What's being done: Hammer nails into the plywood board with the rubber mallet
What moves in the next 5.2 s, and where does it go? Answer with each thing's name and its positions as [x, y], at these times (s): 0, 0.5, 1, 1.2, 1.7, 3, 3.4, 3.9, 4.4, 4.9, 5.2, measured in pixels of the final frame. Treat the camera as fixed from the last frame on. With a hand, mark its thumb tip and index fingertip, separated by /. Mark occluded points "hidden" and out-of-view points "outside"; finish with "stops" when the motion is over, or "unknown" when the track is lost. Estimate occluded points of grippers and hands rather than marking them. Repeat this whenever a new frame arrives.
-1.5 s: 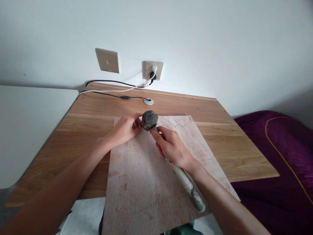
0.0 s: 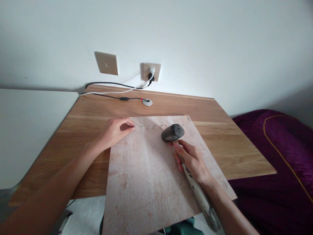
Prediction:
rubber mallet: [187, 171] [186, 169] [160, 157] [160, 159] [157, 157] [235, 139] stops
plywood board: [158, 171] [158, 171] [158, 171] [158, 171] [158, 171] [167, 165] [210, 157] [230, 150] [230, 150] [230, 150] [226, 149]
left hand: [133, 127]/[134, 127] [133, 128]/[134, 127] [133, 128]/[135, 121] [132, 128]/[135, 121] [133, 128]/[136, 120] [124, 128]/[119, 119] [165, 125]/[166, 119] [175, 129]/[178, 127] [157, 119]/[156, 118] [165, 120]/[162, 119] [179, 114]/[179, 109]
right hand: [173, 141]/[172, 149] [169, 137]/[166, 144] [140, 130]/[144, 139] [139, 132]/[143, 140] [140, 132]/[143, 140] [174, 225]/[165, 196] [220, 189]/[210, 174] [235, 178]/[225, 176] [151, 174]/[150, 184] [198, 182]/[192, 177] [268, 154]/[267, 153]

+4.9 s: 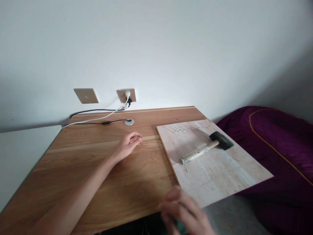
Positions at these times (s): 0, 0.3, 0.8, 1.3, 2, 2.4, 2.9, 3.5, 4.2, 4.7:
plywood board: [205, 159] [204, 160] [201, 161] [157, 181] [138, 187] stops
left hand: [143, 139]/[142, 138] [159, 130]/[159, 125] [161, 129]/[161, 128] [120, 135]/[117, 135] [109, 152]/[113, 151] [110, 148]/[107, 153] [115, 151]/[120, 149] [121, 153]/[116, 157] [120, 147]/[121, 152] [127, 149]/[126, 148]
right hand: [167, 206]/[162, 201] [247, 156]/[249, 155] [252, 157]/[252, 159] [220, 182]/[216, 177] [158, 141]/[165, 144] [161, 141]/[159, 143] [141, 145]/[144, 147] [151, 140]/[151, 143] [143, 142]/[145, 146] [134, 150]/[137, 150]

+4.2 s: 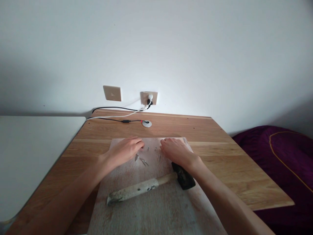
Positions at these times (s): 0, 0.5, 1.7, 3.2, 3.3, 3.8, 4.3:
plywood board: [156, 191] [156, 191] [156, 191] [156, 191] [156, 191] [98, 194] [141, 193]
left hand: [140, 147]/[141, 151] [148, 150]/[146, 148] [123, 161]/[120, 165] outside outside [36, 174]/[34, 179] [87, 175]/[85, 172]
right hand: [163, 145]/[164, 150] [156, 152]/[158, 153] [192, 160]/[190, 155] [169, 163]/[169, 168] [168, 165]/[168, 166] [161, 176]/[156, 173] [192, 176]/[188, 171]

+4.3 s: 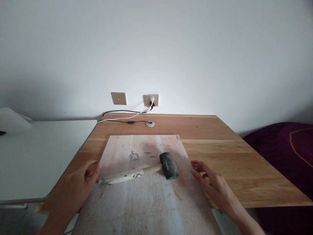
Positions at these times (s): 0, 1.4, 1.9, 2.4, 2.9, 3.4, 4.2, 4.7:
rubber mallet: [143, 172] [180, 195] [207, 193] [207, 192] [209, 191] [209, 193] [210, 194] [224, 185]
plywood board: [145, 184] [164, 178] stops
small metal nail: [153, 156] [153, 156] [153, 156] [174, 158] [187, 140] [185, 143] [186, 145] [185, 146]
right hand: [192, 170]/[189, 166] [193, 192]/[185, 200] [215, 185]/[200, 192] [206, 181]/[197, 187] [207, 184]/[197, 184] [205, 185]/[194, 182] [204, 180]/[198, 188] [211, 166]/[208, 169]

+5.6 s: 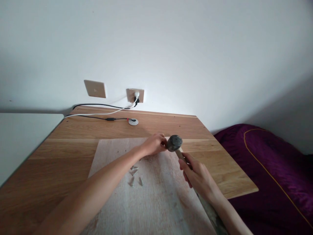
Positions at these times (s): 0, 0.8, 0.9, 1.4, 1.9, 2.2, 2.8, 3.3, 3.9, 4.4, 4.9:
rubber mallet: [191, 173] [190, 179] [193, 180] [197, 177] [191, 177] stops

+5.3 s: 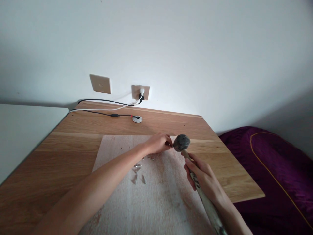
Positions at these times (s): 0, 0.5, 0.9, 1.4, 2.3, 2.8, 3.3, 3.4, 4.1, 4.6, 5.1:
rubber mallet: [196, 179] [195, 178] [196, 178] [196, 178] [195, 179] [194, 183] [189, 188] [189, 189] [190, 192] stops
small metal nail: hidden hidden hidden hidden hidden hidden [160, 153] [159, 155] [162, 141] [163, 142] [165, 144]
left hand: [170, 146]/[172, 149] [169, 146]/[173, 149] [169, 146]/[173, 149] [169, 146]/[173, 148] [170, 146]/[172, 149] [169, 147]/[172, 149] [161, 153]/[164, 150] [156, 156]/[158, 156] [161, 142]/[163, 143] [162, 143]/[163, 144] [162, 144]/[165, 146]
right hand: [182, 156]/[182, 162] [183, 156]/[184, 162] [183, 156]/[185, 163] [184, 156]/[184, 161] [183, 157]/[184, 165] [184, 164]/[183, 173] [182, 175]/[177, 177] stops

